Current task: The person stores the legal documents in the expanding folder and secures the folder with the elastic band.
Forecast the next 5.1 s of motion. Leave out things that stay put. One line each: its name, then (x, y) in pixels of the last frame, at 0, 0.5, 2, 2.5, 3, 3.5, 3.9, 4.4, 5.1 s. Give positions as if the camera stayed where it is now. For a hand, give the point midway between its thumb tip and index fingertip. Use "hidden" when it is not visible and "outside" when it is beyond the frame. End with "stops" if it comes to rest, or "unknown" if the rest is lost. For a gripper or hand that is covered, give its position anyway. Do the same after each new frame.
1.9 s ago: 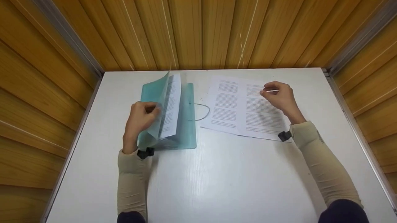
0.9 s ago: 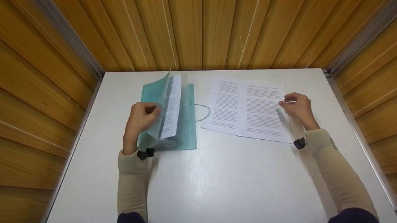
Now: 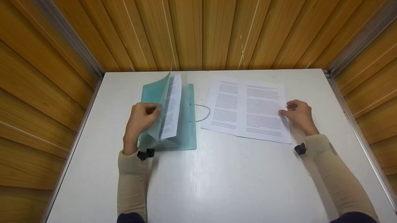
printed white document: (262, 111) (263, 111) (263, 111) (263, 110) (264, 109) (265, 108) (264, 106) (264, 104) (256, 103)

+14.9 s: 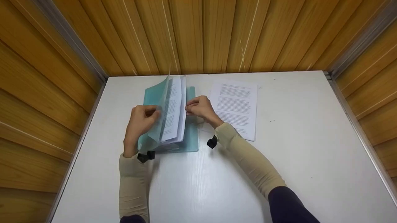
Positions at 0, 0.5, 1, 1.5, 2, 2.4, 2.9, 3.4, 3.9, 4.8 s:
right hand: (189, 109) (187, 110) (189, 109) (197, 107) (210, 104) (222, 101) (236, 97) (247, 97) (256, 100) (256, 109)

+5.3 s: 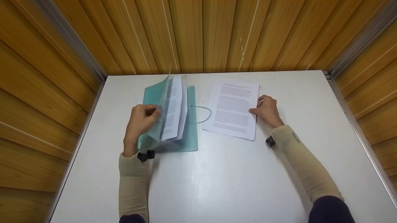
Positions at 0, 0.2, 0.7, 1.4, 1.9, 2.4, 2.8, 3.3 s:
printed white document: (233, 110) (234, 109) (235, 109) (236, 108) (236, 107) (239, 106) (241, 105) (244, 104)
right hand: (257, 108) (258, 109) (258, 109) (261, 107) (261, 106) (264, 106) (267, 105) (271, 105)

